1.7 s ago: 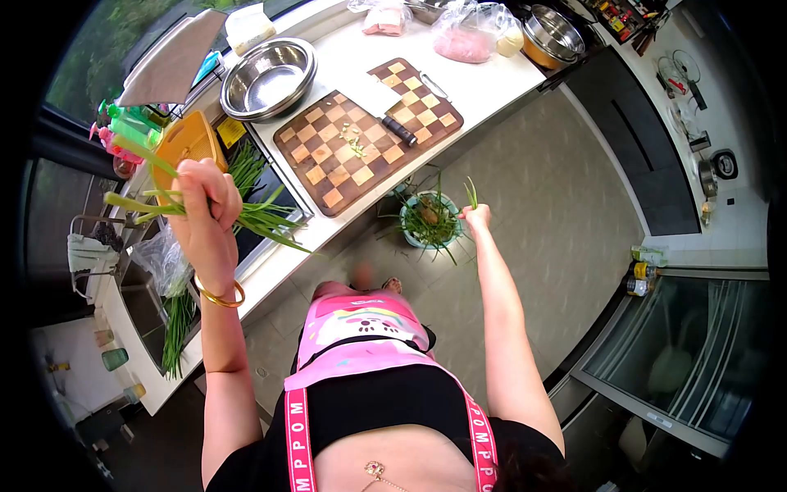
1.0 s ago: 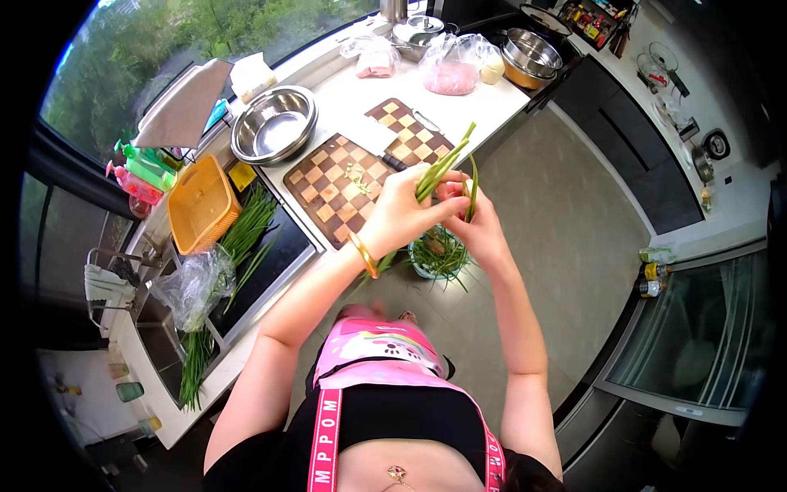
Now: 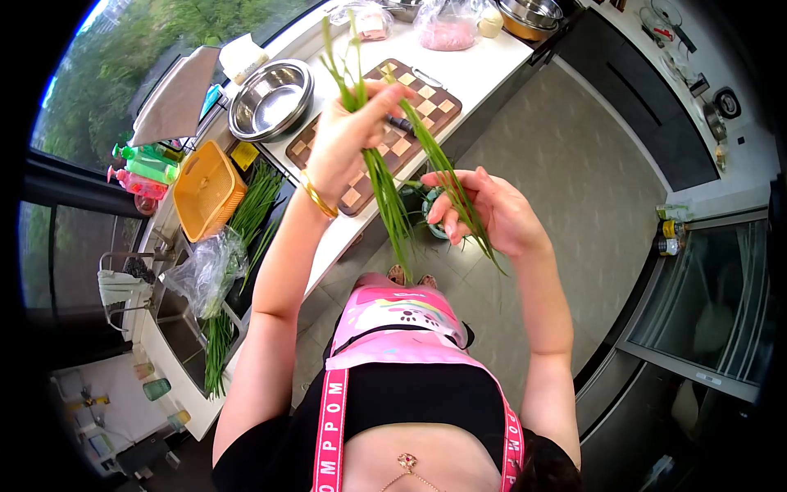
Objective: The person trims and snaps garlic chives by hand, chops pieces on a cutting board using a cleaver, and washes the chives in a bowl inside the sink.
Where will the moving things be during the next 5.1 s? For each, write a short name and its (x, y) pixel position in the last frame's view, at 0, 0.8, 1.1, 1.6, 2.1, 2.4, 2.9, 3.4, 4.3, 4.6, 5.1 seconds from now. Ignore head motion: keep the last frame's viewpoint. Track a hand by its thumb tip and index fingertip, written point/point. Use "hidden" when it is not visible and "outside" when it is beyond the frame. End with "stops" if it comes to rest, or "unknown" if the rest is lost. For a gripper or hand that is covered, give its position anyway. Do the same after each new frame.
small bunch of garlic chives: (375, 160) (318, 150) (319, 156) (308, 163) (309, 159) (309, 163) (286, 167) (272, 163) (284, 159) (287, 158) (276, 178)
left hand: (395, 91)/(406, 93) (298, 76)/(312, 75) (296, 82)/(312, 86) (297, 92)/(315, 91) (315, 94)/(326, 101) (322, 103)/(331, 108) (269, 104)/(289, 100) (243, 97)/(265, 88) unknown
right hand: (485, 161)/(431, 185) (496, 206)/(463, 205) (462, 223)/(446, 220) (435, 217)/(423, 217) (397, 207)/(402, 198) (406, 197)/(406, 200) (504, 164)/(500, 165) (482, 175)/(487, 176) (479, 180)/(437, 209) (465, 217)/(452, 223) (464, 170)/(456, 170)

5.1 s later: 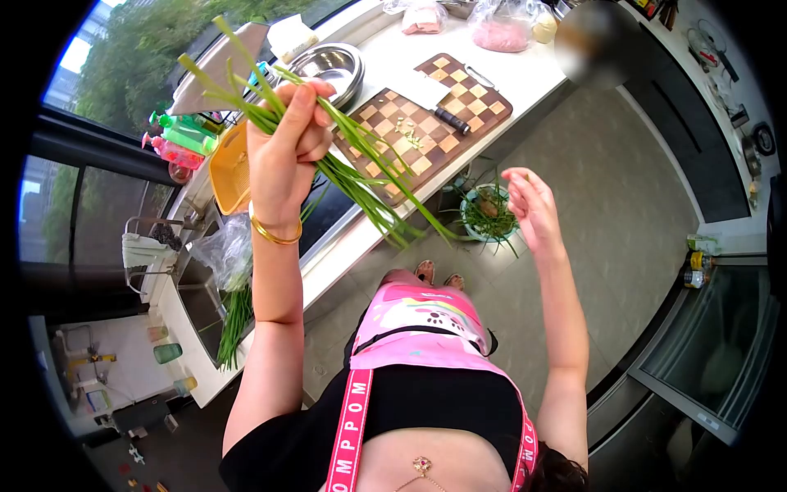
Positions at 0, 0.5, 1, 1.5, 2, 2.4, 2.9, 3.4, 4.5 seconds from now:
small bunch of garlic chives: (330, 162) (339, 168) (343, 160) (357, 172) (359, 192) (336, 209) (336, 211) (345, 205) (396, 217)
left hand: (296, 91)/(322, 88) (334, 109)/(356, 111) (366, 128)/(382, 134) (393, 147)/(414, 135) (395, 197)/(401, 198) (361, 200)/(364, 206) (358, 194)/(365, 200) (367, 191)/(373, 196) (418, 199)/(419, 181)
right hand: (515, 176)/(507, 175) (448, 195)/(438, 192) (482, 181)/(481, 182) (533, 160)/(532, 156) (560, 143)/(557, 141) (522, 188)/(523, 185) (513, 194)/(519, 184) (521, 186)/(520, 183) (433, 163)/(429, 158)

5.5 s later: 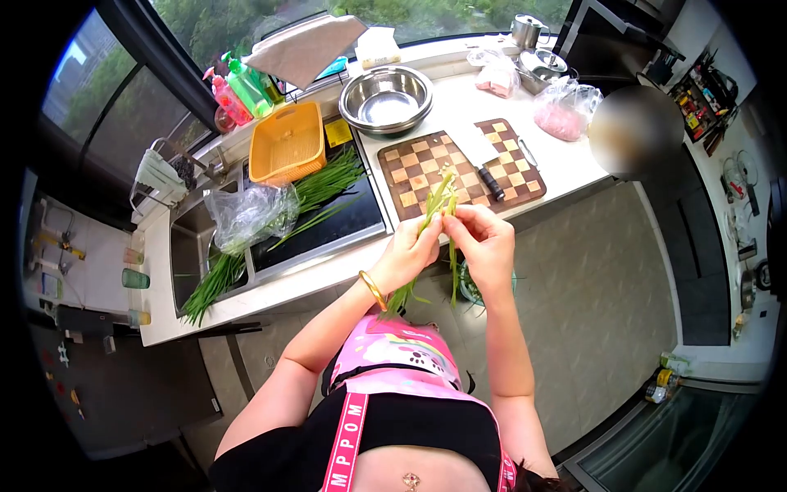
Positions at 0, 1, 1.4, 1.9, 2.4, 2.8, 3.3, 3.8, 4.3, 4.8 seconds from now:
small bunch of garlic chives: (427, 234) (358, 153) (362, 155) (374, 159) (397, 163) (367, 208) (358, 216) (357, 216) (325, 187) (201, 245)
cleaver with black handle: (477, 153) (477, 153) (477, 153) (477, 153) (477, 153) (471, 147) (464, 157) (428, 183) (468, 163) (483, 149)
left hand: (439, 217)/(444, 238) (367, 127)/(371, 137) (366, 136)/(365, 147) (379, 136)/(380, 147) (405, 164)/(403, 166) (412, 196)/(402, 188) (417, 194)/(413, 190) (415, 194)/(414, 190) (361, 172)/(350, 162) (215, 237)/(206, 234)
right hand: (448, 219)/(449, 212) (377, 119)/(376, 120) (383, 120)/(384, 119) (389, 132)/(390, 133) (408, 156)/(412, 147) (474, 173)/(483, 159) (469, 178)/(479, 182) (441, 210)/(454, 213) (482, 197)/(492, 195) (489, 180)/(499, 173)

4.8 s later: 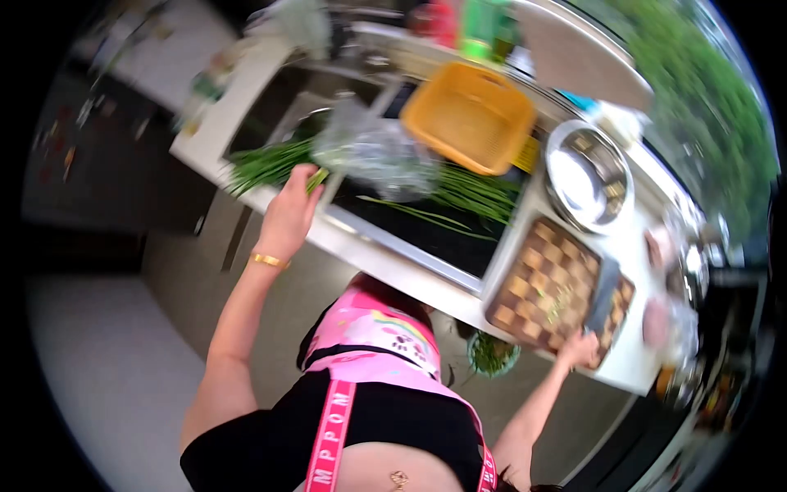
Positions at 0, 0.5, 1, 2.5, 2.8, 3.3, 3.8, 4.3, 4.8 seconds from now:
small bunch of garlic chives: (295, 184) (253, 137) (297, 146) hidden hidden hidden hidden hidden hidden
cleaver with black handle: (601, 299) (596, 303) (596, 303) (596, 303) (596, 303) (596, 303) (596, 303) (603, 308) (620, 328)
steel bowl holding chives: (314, 133) (314, 133) (314, 133) (252, 104) (241, 110) (233, 101) (226, 100) stops
left hand: (319, 189)/(310, 174) (297, 109)/(294, 104) (327, 158)/(329, 127) (220, 111)/(218, 117) (209, 119)/(207, 124) (204, 91)/(202, 87) (368, 214)/(377, 207) (489, 324)/(498, 323) (502, 318)/(509, 317)
right hand: (579, 329)/(590, 333) (539, 303)/(558, 300) (463, 293)/(483, 288) (386, 225)/(393, 217) (388, 226)/(395, 217) (391, 246)/(403, 240) (488, 352)/(493, 351) (579, 335)/(589, 338) (600, 356)/(605, 360)

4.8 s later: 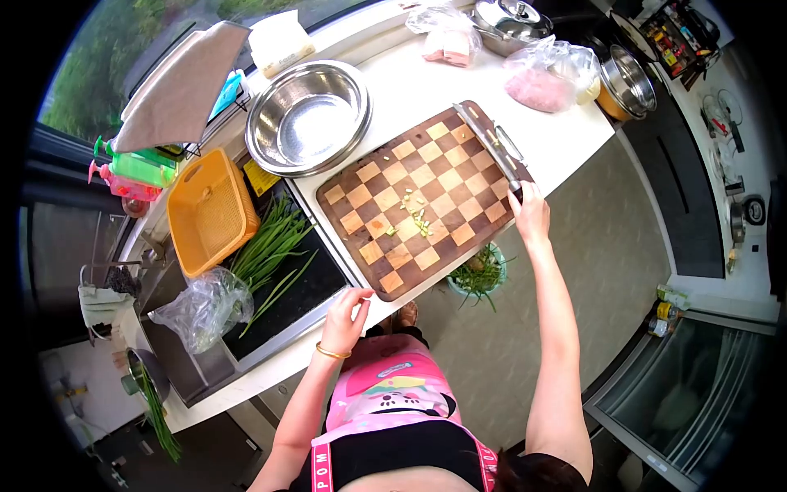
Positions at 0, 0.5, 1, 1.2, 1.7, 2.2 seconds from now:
cleaver with black handle: (492, 150) (438, 217) (474, 253) (467, 241) (452, 230) (411, 242)
left hand: (368, 304)/(371, 296) (355, 221)/(357, 206) (403, 200)/(407, 191) (394, 214)/(391, 195) (401, 216)/(392, 192) (392, 212)/(382, 189)
right hand: (512, 190)/(522, 185) (479, 271)/(487, 258) (483, 309)/(471, 310) (476, 297)/(465, 298) (466, 284)/(454, 287) (426, 295)/(416, 300)

